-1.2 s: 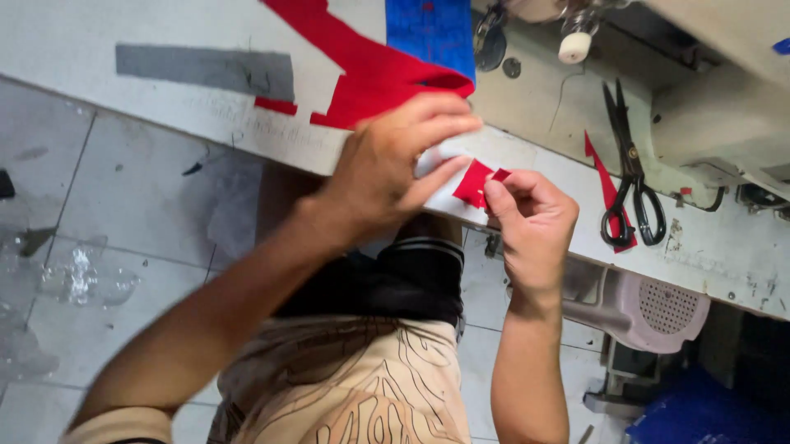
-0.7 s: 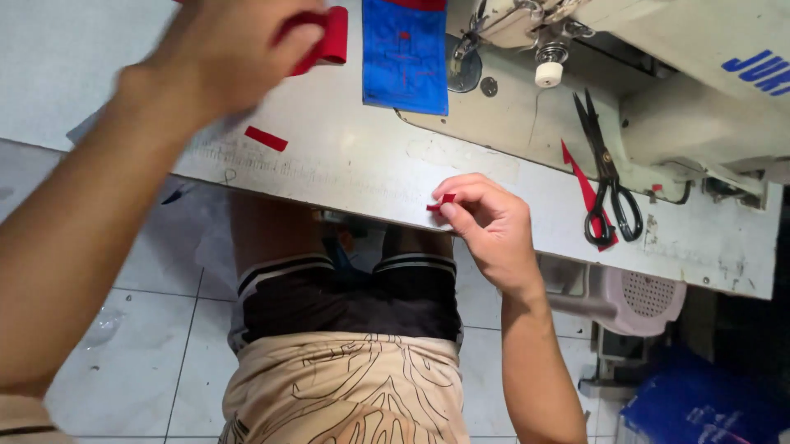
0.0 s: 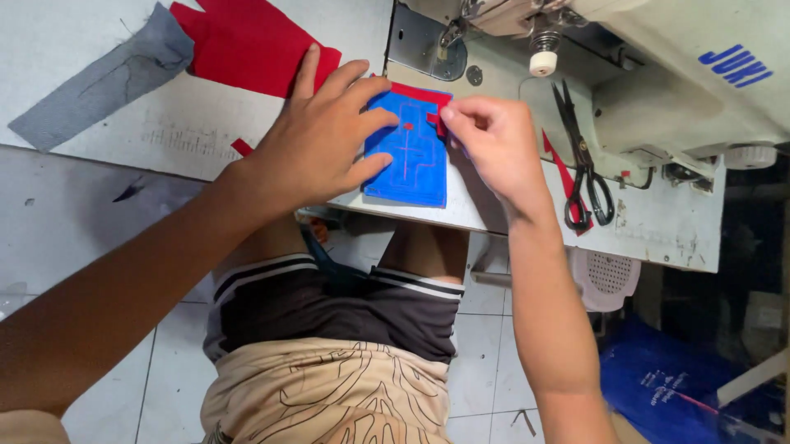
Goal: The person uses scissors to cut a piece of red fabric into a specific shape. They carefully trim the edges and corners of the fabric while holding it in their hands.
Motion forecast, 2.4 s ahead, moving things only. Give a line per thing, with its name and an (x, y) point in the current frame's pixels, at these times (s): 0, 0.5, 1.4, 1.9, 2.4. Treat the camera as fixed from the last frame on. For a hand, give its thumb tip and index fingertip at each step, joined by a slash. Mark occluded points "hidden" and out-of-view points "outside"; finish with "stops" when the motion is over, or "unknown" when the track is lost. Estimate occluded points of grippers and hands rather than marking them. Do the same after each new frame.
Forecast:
small red fabric cross: (438, 120) (428, 127) (428, 123) (429, 136) (450, 124)
left hand: (392, 159)/(395, 123) (398, 156)/(401, 137) (410, 122)/(417, 106) (427, 124)/(424, 123) (445, 135)/(445, 145)
right hand: (445, 112)/(443, 137) (435, 142)/(438, 123) (425, 164)/(430, 141) (434, 170)/(448, 150) (453, 158)/(451, 139)

